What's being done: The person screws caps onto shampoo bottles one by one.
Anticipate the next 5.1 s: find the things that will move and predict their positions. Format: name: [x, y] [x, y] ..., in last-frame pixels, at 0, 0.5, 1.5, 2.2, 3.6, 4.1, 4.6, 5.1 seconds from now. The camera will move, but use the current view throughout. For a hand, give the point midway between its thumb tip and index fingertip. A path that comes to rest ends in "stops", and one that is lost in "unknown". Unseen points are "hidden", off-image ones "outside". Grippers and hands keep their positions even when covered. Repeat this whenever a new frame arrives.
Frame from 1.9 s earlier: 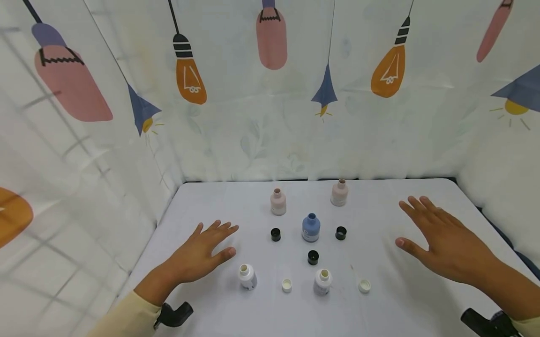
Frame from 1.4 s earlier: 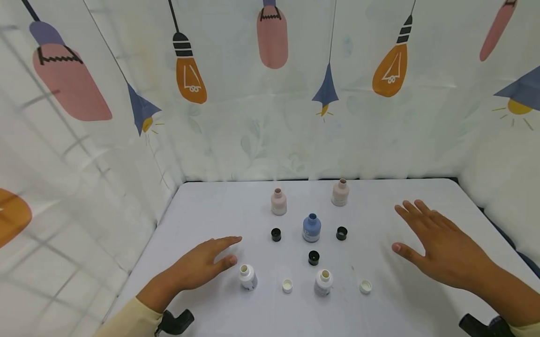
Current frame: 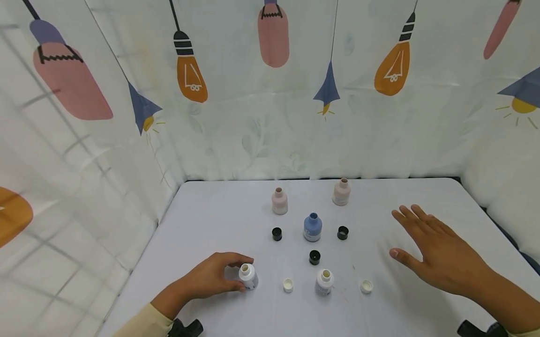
small white bottle: [249, 276] [249, 276] [258, 264] stops
left hand: [240, 278] [242, 280] [250, 266] [253, 266] stops

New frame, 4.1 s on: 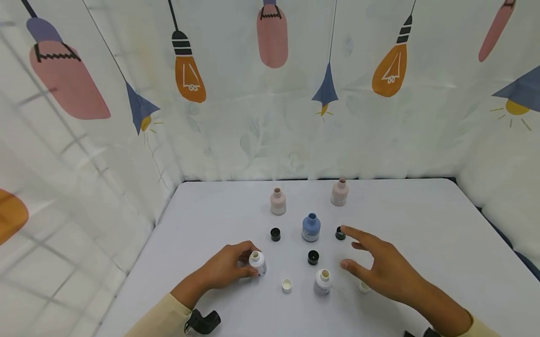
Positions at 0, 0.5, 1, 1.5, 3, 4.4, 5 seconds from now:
right hand: [333, 249] [322, 254] [312, 261] [302, 267] [273, 288] [269, 289] [274, 286]

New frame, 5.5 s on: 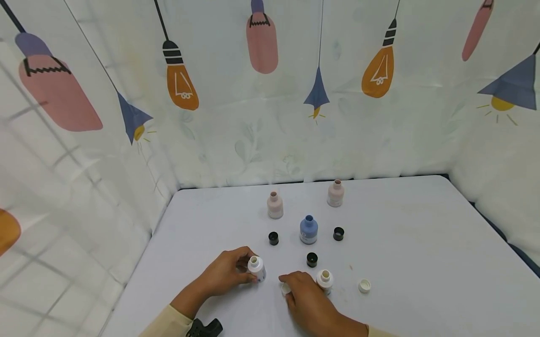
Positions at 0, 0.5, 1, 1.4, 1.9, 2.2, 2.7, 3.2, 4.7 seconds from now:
small white bottle: [257, 270] [257, 269] [258, 270] [258, 270] [258, 270] [259, 270] [264, 269] [266, 268] [282, 265]
white screw cap: [285, 288] [283, 289] [284, 278] [287, 269] [289, 260] [291, 254] [296, 245] stops
right hand: [274, 293] [269, 293] [269, 284] [272, 275] [278, 264] [281, 259] [286, 249] [282, 248] [281, 251]

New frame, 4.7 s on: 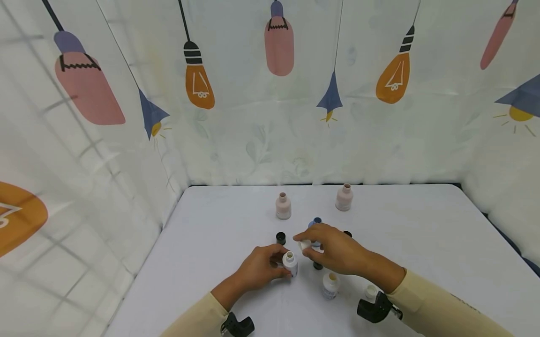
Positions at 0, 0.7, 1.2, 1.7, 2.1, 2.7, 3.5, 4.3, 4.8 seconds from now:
white screw cap: [305, 244] [299, 248] [296, 250] [293, 252] [291, 253] stops
right hand: [290, 250] [289, 255] [286, 256] [281, 257] stops

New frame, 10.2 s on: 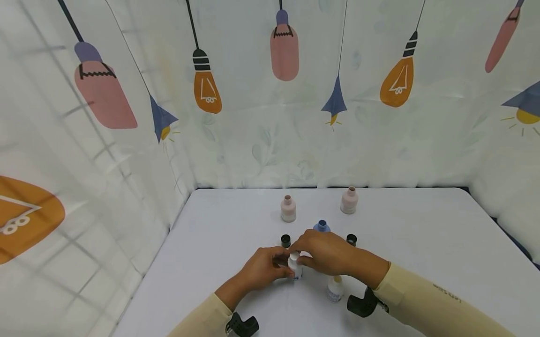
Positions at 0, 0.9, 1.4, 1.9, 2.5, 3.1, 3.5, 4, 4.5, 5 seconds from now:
small white bottle: [295, 267] [295, 268] [296, 267] [296, 267] [295, 267] [296, 266] [291, 264] [280, 257] [266, 249] [256, 238]
white screw cap: [294, 256] [295, 257] [295, 256] [295, 256] [295, 257] [295, 255] [290, 251] [278, 244] [265, 236] [254, 226]
left hand: [288, 270] [288, 270] [288, 270] [287, 270] [288, 270] [289, 267] [285, 263] [273, 257] [259, 248] [247, 238]
right hand: [286, 263] [287, 262] [286, 262] [285, 263] [286, 263] [293, 255] [303, 253] [313, 254] [322, 257] [330, 257]

